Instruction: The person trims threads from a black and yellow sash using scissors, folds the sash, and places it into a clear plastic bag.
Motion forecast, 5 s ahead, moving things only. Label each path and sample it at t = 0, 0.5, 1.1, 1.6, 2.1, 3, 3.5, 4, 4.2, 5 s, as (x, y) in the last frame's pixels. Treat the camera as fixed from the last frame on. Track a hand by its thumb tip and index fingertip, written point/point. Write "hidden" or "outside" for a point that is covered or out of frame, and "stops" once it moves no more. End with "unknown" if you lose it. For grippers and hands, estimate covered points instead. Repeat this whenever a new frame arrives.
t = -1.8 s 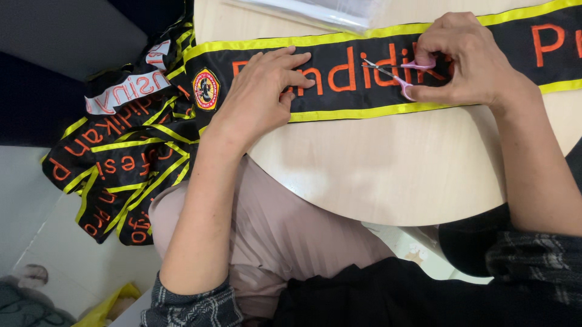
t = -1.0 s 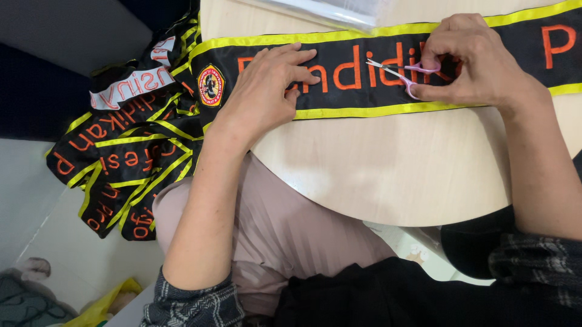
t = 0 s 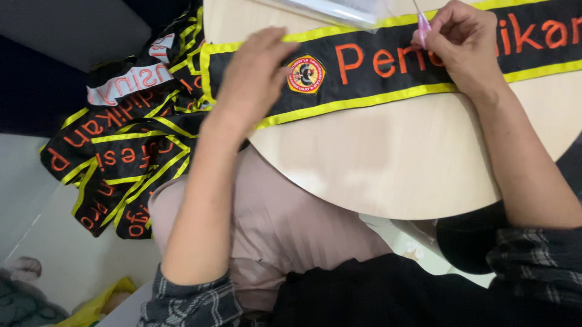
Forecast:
black and yellow sash: (387, 64) (390, 62) (392, 63) (396, 72) (392, 74) (394, 76) (457, 108) (423, 103) (425, 106) (400, 98)
small pink-handled scissors: (422, 24) (414, 27) (409, 24) (408, 25) (400, 27) (390, 38) (366, 83) (428, 31) (446, 19) (458, 21)
left hand: (290, 72)/(299, 45) (290, 60)/(292, 31) (309, 83)/(309, 64) (375, 74)/(375, 61) (363, 54)/(360, 63) (309, 99)/(341, 67) (273, 102)/(266, 81) (224, 53)/(228, 50) (189, 13)/(192, 15) (303, 88)/(291, 62)
right hand: (418, 24)/(430, 38) (410, 35)/(418, 44) (405, 33)/(414, 43) (403, 33)/(408, 45) (394, 39)/(401, 49) (389, 44)/(397, 57) (370, 96)/(372, 97) (432, 40)/(436, 40) (435, 70)/(432, 86) outside

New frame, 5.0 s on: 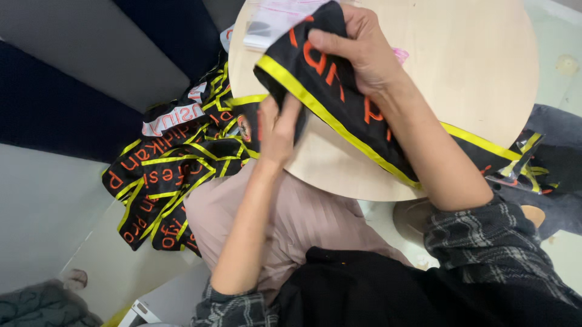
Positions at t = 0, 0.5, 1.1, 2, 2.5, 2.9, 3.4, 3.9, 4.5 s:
black and yellow sash: (350, 98) (363, 76) (341, 109) (313, 136) (338, 166) (319, 156) (311, 155) (275, 149) (286, 145)
left hand: (291, 99)/(284, 85) (312, 28)/(288, 6) (217, 115)/(201, 118) (277, 96)/(263, 69) (312, 159)/(329, 146) (277, 146)/(284, 125) (265, 144)/(271, 137) (342, 153)/(341, 119) (363, 123)/(355, 112)
right hand: (308, 39)/(313, 38) (390, 99)/(370, 24) (410, 108)/(399, 102) (374, 153)/(362, 138) (363, 174)/(367, 156) (366, 184)/(372, 156) (369, 184)/(374, 154) (376, 155)/(375, 141) (381, 135)/(386, 112)

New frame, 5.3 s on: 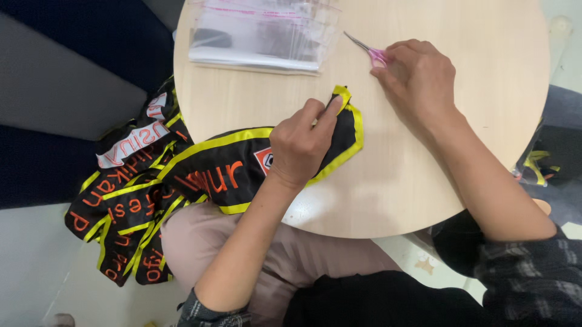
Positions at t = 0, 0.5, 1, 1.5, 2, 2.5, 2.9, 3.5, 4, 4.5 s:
black and yellow sash: (247, 168) (244, 169) (232, 169) stops
small pink-handled scissors: (371, 53) (365, 81) (348, 111) (348, 112) (344, 115) (344, 115) (343, 114) (345, 110) stops
left hand: (324, 103)/(338, 100) (323, 100)/(334, 94) (306, 107)/(316, 104) (307, 109)/(320, 108) (308, 111)/(320, 107) (307, 111)/(319, 110) (305, 111)/(317, 109) (307, 105)/(318, 98) (308, 104)/(320, 101) (314, 103)/(321, 102)
right hand: (374, 67)/(382, 56) (371, 87)/(373, 81) (352, 139)/(363, 112) (353, 142)/(365, 113) (352, 144)/(365, 116) (353, 142)/(366, 114) (352, 138)/(367, 117) (345, 132)/(370, 124) (344, 133)/(369, 119) (348, 136)/(370, 112)

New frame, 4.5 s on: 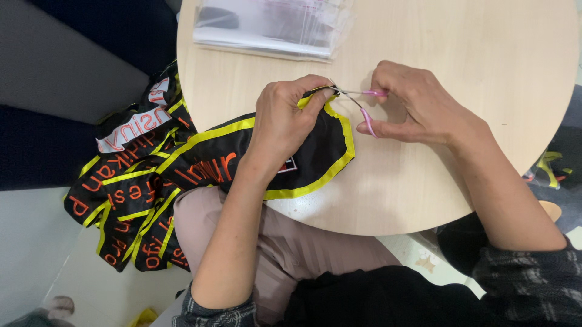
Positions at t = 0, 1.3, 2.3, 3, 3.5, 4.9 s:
right hand: (359, 127)/(384, 103) (359, 128)/(389, 105) (362, 112)/(392, 104) (359, 130)/(385, 109) stops

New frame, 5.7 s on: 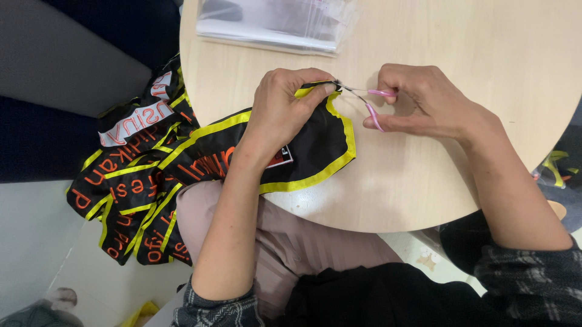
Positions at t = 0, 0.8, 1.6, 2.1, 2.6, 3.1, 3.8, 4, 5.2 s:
black and yellow sash: (229, 153) (229, 153) (230, 152) (235, 142) (236, 141) (236, 142) (235, 142) (235, 142) (240, 142)
small pink-handled scissors: (365, 97) (364, 100) (366, 100) (364, 86) (362, 84) (359, 83) (361, 85) (361, 84) hidden
left hand: (330, 86)/(334, 86) (332, 88)/(336, 92) (332, 89)/(336, 88) (317, 77)/(327, 71) (320, 72)/(329, 63) (319, 69)/(328, 63) (322, 68)/(329, 63) (324, 68)/(329, 63) (329, 78)/(345, 61)
right hand: (367, 123)/(398, 104) (363, 125)/(398, 104) (368, 125)/(399, 104) (358, 111)/(395, 93) (354, 107)/(393, 94) (354, 102)/(392, 95) (352, 107)/(392, 97) (353, 106)/(391, 98) (468, 36)/(411, 67)

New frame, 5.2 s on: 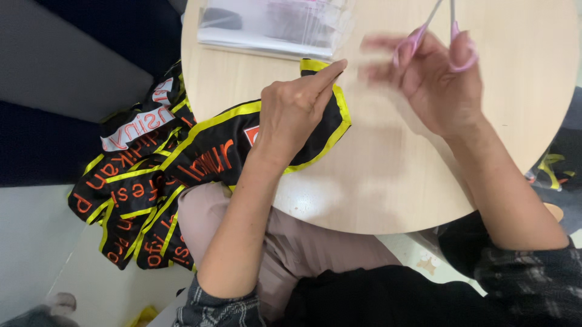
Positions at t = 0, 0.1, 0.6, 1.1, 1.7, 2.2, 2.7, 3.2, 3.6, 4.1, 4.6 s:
black and yellow sash: (238, 144) (239, 143) (241, 149) (241, 153) (241, 160) (231, 162) (231, 166) (235, 160) (229, 161) (228, 164) (219, 172)
small pink-handled scissors: hidden (417, 42) (413, 58) (405, 76) (398, 99) (403, 85) (391, 96) (391, 96) (391, 96) (391, 96) (398, 83)
left hand: (324, 80)/(339, 64) (331, 79)/(338, 57) (326, 72)/(324, 69) (322, 80)/(313, 89) (321, 74)/(330, 72) (331, 83)/(328, 75) (324, 72)/(333, 73) (316, 66)/(317, 74) (298, 60)/(302, 74) (282, 56)/(288, 71) (265, 53)/(278, 59)
right hand: (454, 38)/(402, 68) (433, 37)/(390, 75) (395, 59)/(389, 69) (388, 51)/(379, 60) (402, 39)/(374, 67) (403, 72)/(419, 69) (404, 53)/(413, 55) (370, 89)/(371, 70) (353, 97)/(352, 85) (328, 117)/(335, 95) (412, 77)/(410, 54)

